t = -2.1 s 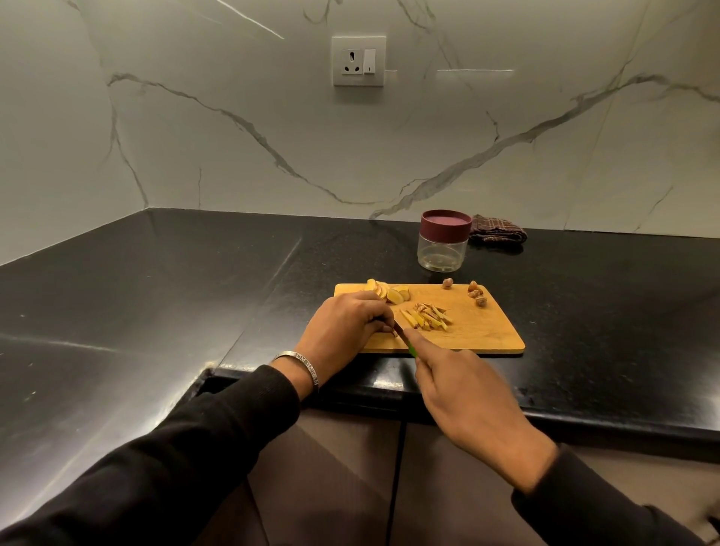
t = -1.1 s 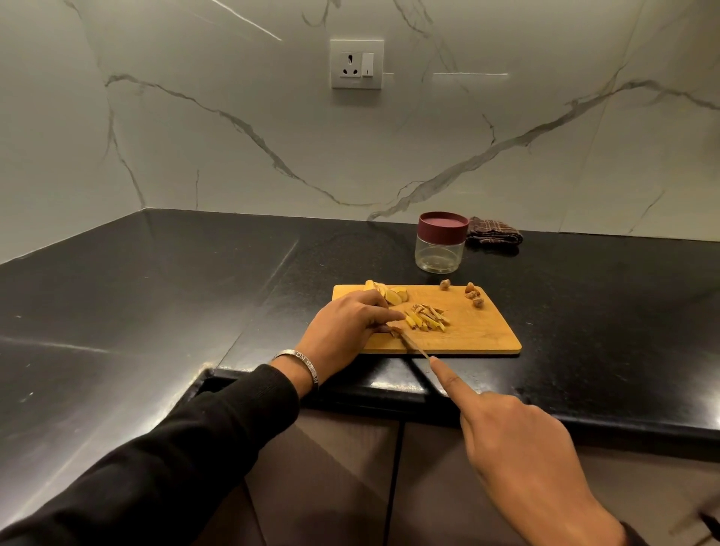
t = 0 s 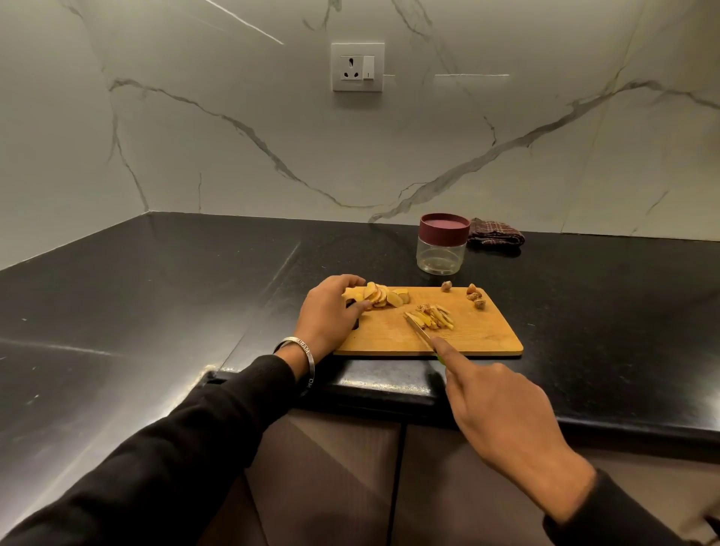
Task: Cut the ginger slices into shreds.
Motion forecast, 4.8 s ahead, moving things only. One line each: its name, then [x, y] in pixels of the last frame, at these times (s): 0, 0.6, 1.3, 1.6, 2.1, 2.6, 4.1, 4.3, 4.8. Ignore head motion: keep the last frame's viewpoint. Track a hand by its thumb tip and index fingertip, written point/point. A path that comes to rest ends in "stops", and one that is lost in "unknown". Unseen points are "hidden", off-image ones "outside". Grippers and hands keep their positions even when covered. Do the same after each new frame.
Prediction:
green-handled knife: [428, 340] [429, 343] [428, 341] [429, 341] [428, 343] [419, 343] [415, 357] [413, 355] [406, 349]
ginger slice: [356, 294] [368, 291] [366, 291] [361, 287] [387, 334] [388, 339] [393, 335] [392, 336] [388, 338]
left hand: [367, 300]/[364, 279] [376, 302]/[379, 280] [376, 304]/[376, 287] [366, 288]/[370, 280] [392, 323]/[394, 320] [391, 334]/[395, 333] [388, 330]/[405, 322] [388, 333]/[408, 319] [385, 331]/[388, 328]
right hand: [444, 360]/[438, 309] [444, 358]/[438, 310] [443, 358]/[437, 308] [442, 359]/[438, 309] [442, 358]/[436, 308] [428, 356]/[422, 306] [456, 389]/[429, 332] [452, 388]/[427, 332] [414, 367]/[404, 319]

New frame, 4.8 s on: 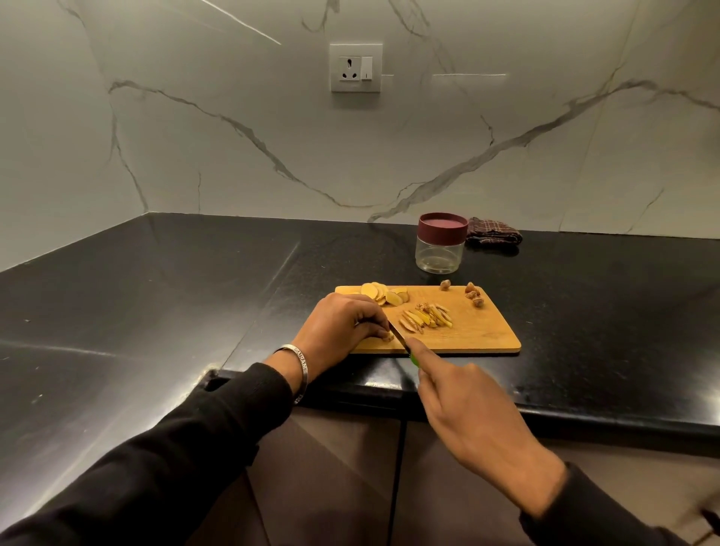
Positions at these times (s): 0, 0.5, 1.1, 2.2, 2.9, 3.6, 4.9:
green-handled knife: [406, 347] [397, 338] [413, 352] [396, 339] [414, 354] [419, 341] [421, 352]
right hand: [414, 364]/[404, 317] [406, 355]/[397, 309] [462, 383]/[422, 328] [403, 352]/[397, 308] [469, 389]/[424, 329] [435, 369]/[427, 316] [470, 385]/[430, 325]

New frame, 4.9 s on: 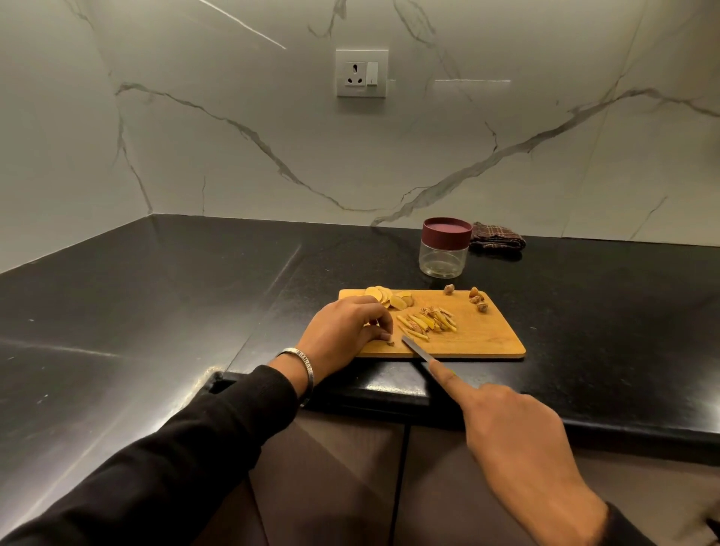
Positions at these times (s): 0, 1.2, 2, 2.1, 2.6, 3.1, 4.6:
green-handled knife: [426, 357] [401, 349] [431, 338] [430, 339] [430, 340] [428, 342] [399, 347]
ginger slice: [398, 303] [398, 303] [398, 303] [400, 304] [401, 305] [382, 334] [389, 339]
left hand: [387, 331]/[391, 329] [370, 310]/[379, 308] [393, 298]/[396, 287] [401, 294]/[405, 281] [400, 303]/[402, 301] [385, 337]/[382, 327] [385, 333]/[394, 334]
right hand: [476, 391]/[436, 330] [417, 373]/[411, 319] [449, 356]/[441, 311] [450, 356]/[442, 311] [447, 358]/[441, 311] [446, 360]/[439, 311] [408, 373]/[402, 321]

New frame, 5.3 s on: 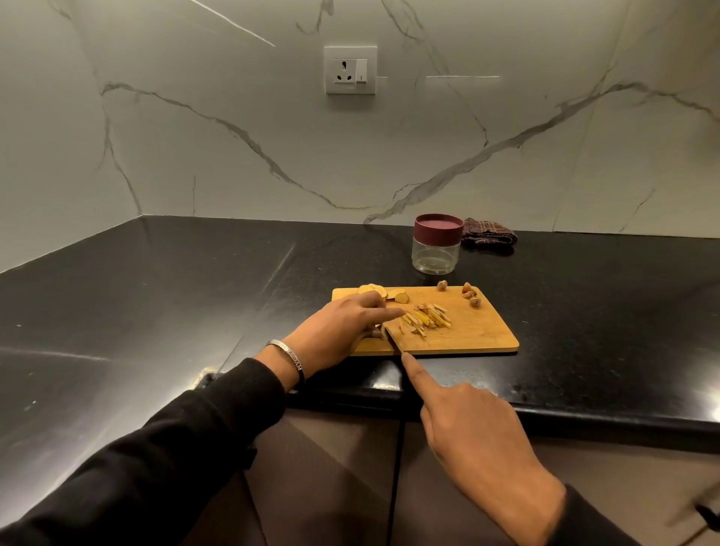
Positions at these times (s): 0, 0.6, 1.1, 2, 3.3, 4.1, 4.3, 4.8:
left hand: [376, 327]/[404, 311] [381, 330]/[388, 327] [380, 328]/[386, 328] [379, 328]/[386, 327] [380, 329]/[393, 326] [379, 327]/[401, 316] [380, 328]/[405, 304] [378, 327]/[382, 326]
right hand: [428, 387]/[411, 329] [406, 361]/[400, 312] [406, 370]/[398, 318] [424, 375]/[417, 319] [442, 376]/[417, 326] [434, 375]/[414, 324] [434, 378]/[414, 325] [418, 363]/[409, 316]

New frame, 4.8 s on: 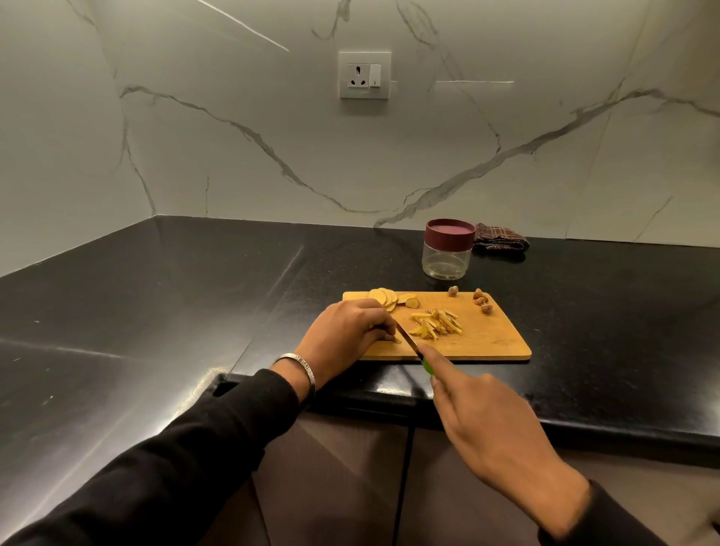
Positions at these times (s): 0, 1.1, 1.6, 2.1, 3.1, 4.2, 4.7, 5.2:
right hand: [430, 369]/[421, 321] [456, 387]/[426, 333] [450, 380]/[427, 329] [440, 364]/[424, 320] [426, 358]/[414, 317] [433, 373]/[422, 328] stops

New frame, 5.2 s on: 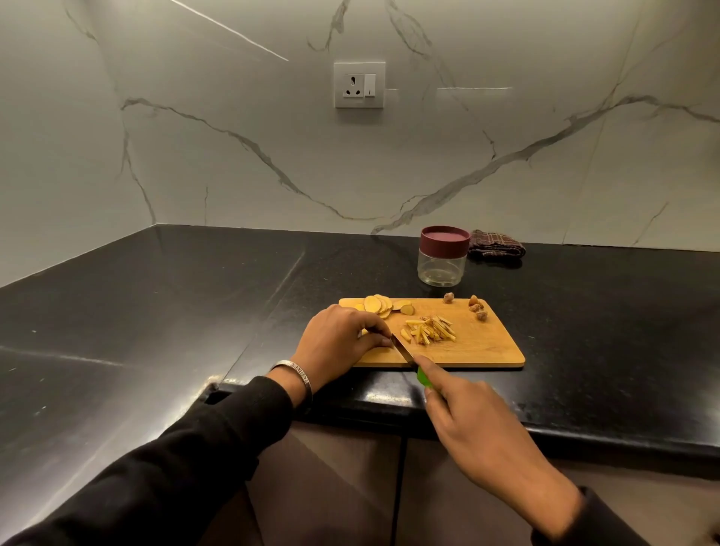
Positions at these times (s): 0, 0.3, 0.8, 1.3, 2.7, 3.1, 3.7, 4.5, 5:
left hand: [390, 336]/[390, 331] [393, 340]/[399, 333] [388, 339]/[392, 336] [390, 340]/[394, 337] [387, 340]/[390, 337] [384, 337]/[388, 335] [388, 331]/[402, 314] [374, 310]/[385, 299] [372, 310]/[382, 302]
right hand: [423, 380]/[410, 337] [432, 377]/[422, 334] [427, 372]/[416, 329] [413, 361]/[403, 323] [411, 376]/[405, 326] [448, 402]/[416, 339] [447, 397]/[428, 336] [421, 375]/[412, 322] [435, 361]/[417, 319]

